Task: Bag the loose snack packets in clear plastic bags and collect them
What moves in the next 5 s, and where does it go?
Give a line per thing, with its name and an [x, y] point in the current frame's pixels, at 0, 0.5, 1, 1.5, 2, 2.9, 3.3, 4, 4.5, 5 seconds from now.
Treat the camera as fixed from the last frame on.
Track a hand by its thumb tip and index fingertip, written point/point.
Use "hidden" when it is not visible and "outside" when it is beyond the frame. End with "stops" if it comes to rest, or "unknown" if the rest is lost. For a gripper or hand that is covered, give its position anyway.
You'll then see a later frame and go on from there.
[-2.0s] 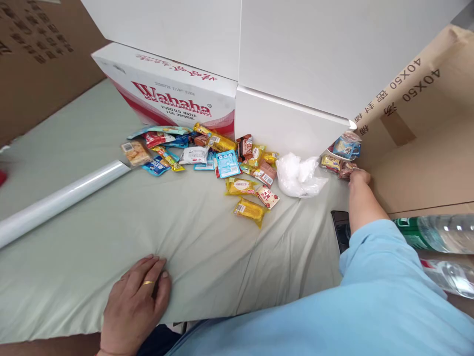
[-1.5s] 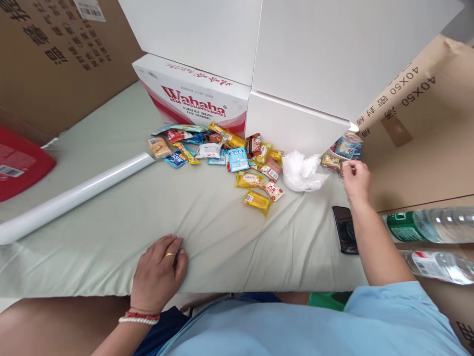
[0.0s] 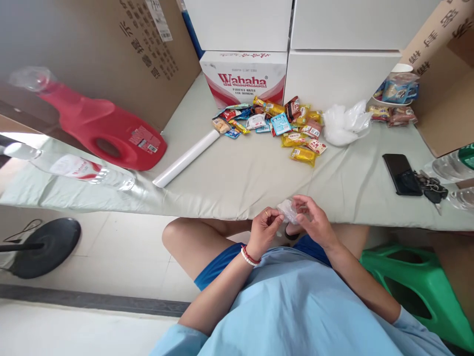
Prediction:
clear plastic bag: [287, 212] [296, 211] [290, 215] [295, 216] [280, 196] [270, 199] [277, 205] [269, 185] [258, 181] [257, 180]
left hand: [286, 215]/[283, 218] [284, 216]/[272, 197] [271, 207]/[268, 208] [259, 205]/[255, 208] [237, 184]/[233, 187] [258, 166]/[259, 161] [263, 167]/[263, 168] [257, 165]/[243, 157] [233, 152]/[233, 137] [238, 183]/[239, 168]
right hand: [293, 213]/[291, 201] [313, 199]/[312, 202] [315, 198]/[314, 200] [330, 189]/[328, 192] [323, 198]/[320, 197] [298, 213]/[295, 216] [284, 174]/[283, 168] [278, 153]/[280, 161] [282, 148]/[284, 154] [279, 187]/[273, 175]

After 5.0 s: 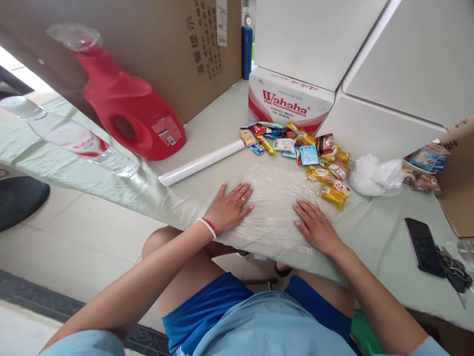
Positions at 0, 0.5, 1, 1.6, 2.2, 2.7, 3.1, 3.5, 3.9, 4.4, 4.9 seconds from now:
white snack packet: [284, 145] [279, 144] [272, 201] [276, 206] hidden hidden hidden hidden hidden hidden hidden
light blue snack packet: [309, 155] [309, 155] [309, 155] [310, 150] [276, 206] [273, 205] [271, 204] [277, 191] [277, 195] stops
right hand: [296, 223]/[291, 208] [282, 150]/[280, 136] [275, 211]/[274, 199] [306, 153]/[310, 150] [280, 203]/[279, 198] [271, 225]/[272, 215] [271, 216]/[267, 196] [277, 202]/[275, 183] [276, 205]/[275, 186] [293, 215]/[291, 192] [311, 235]/[304, 235]

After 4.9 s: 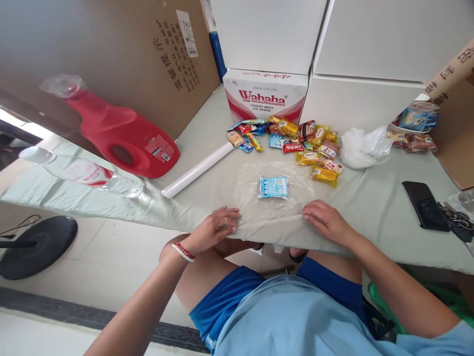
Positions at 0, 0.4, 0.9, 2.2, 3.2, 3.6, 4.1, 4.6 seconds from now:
clear plastic bag: [273, 195] [271, 186] [272, 182] [272, 190] [263, 191] [271, 189] [280, 187] [275, 187]
left hand: [236, 227]/[238, 230] [241, 177]/[239, 180] [243, 172]/[243, 172] [266, 188]/[272, 191] [244, 182]/[242, 182] [256, 190]/[252, 190] [271, 193]/[274, 194] [276, 195]/[277, 190]
right hand: [306, 216]/[301, 217] [301, 181]/[302, 183] [303, 178]/[302, 182] [274, 185]/[265, 183] [273, 198]/[263, 200] [268, 199]/[262, 200] [293, 173]/[293, 169] [287, 178]/[287, 181]

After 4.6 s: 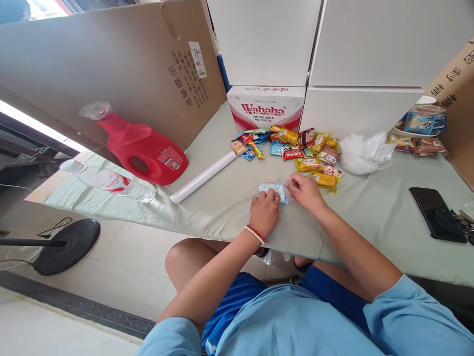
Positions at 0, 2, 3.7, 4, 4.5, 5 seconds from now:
clear plastic bag: [274, 193] [406, 151] stops
clear plastic bag: hidden hidden hidden [300, 227] [300, 232] [307, 256]
left hand: [274, 201]/[276, 196] [268, 216]/[272, 209] [264, 216]/[266, 212] [295, 237]/[293, 236] [293, 243]/[291, 244] [293, 241]/[299, 245]
right hand: [285, 185]/[285, 188] [418, 145]/[424, 144] unknown

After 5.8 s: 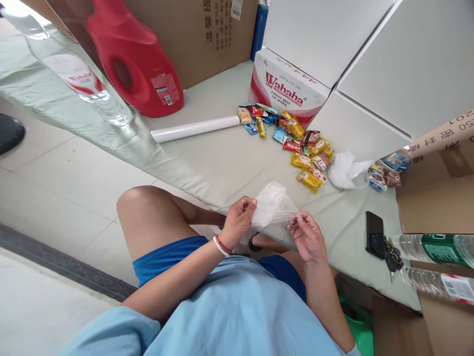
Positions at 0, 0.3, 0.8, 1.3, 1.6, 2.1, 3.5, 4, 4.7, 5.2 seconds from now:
clear plastic bag: [273, 207] [276, 216] [281, 208] [271, 201] [269, 217] [268, 189] [263, 199] [269, 197] [267, 189] [279, 193]
left hand: [259, 201]/[257, 211] [265, 209]/[261, 199] [264, 190]/[259, 193] [247, 178]/[246, 187] [252, 190]/[244, 195] [264, 190]/[248, 183] [234, 206]/[240, 201] [227, 195]/[223, 202] [252, 181]/[246, 190] [251, 183]/[244, 193]
right hand: [297, 216]/[297, 219] [301, 216]/[302, 219] [331, 213]/[315, 202] [303, 208]/[300, 208] [309, 212]/[306, 211] [290, 201]/[291, 203] [283, 183]/[284, 189] [297, 172]/[299, 176] [277, 196]/[280, 193] [307, 203]/[303, 209]

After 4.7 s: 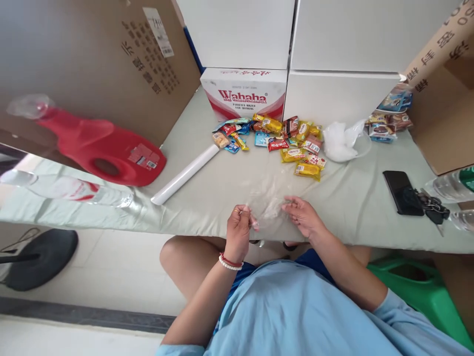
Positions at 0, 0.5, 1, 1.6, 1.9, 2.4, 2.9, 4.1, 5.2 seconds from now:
clear plastic bag: [268, 203] [281, 201] [288, 201] [278, 205] [276, 206] [272, 210] [269, 204] [269, 208] [269, 204]
yellow cake packet: [272, 125] [272, 125] [272, 125] [272, 125] [272, 125] [271, 125] [276, 149] [265, 205] [265, 205]
small pale blue sachet: [261, 139] [261, 139] [261, 139] [261, 139] [261, 139] [261, 139] [261, 139] [263, 151] [263, 162]
left hand: [249, 205]/[249, 213] [250, 205]/[250, 214] [273, 200]/[273, 190] [252, 202]/[249, 189] stops
right hand: [280, 204]/[284, 197] [313, 198]/[313, 203] [307, 207]/[308, 202] [310, 172]/[306, 162] [311, 177]/[304, 167] [267, 140]/[265, 134] [269, 157]/[267, 139] [274, 160]/[270, 143] [284, 131]/[289, 123]

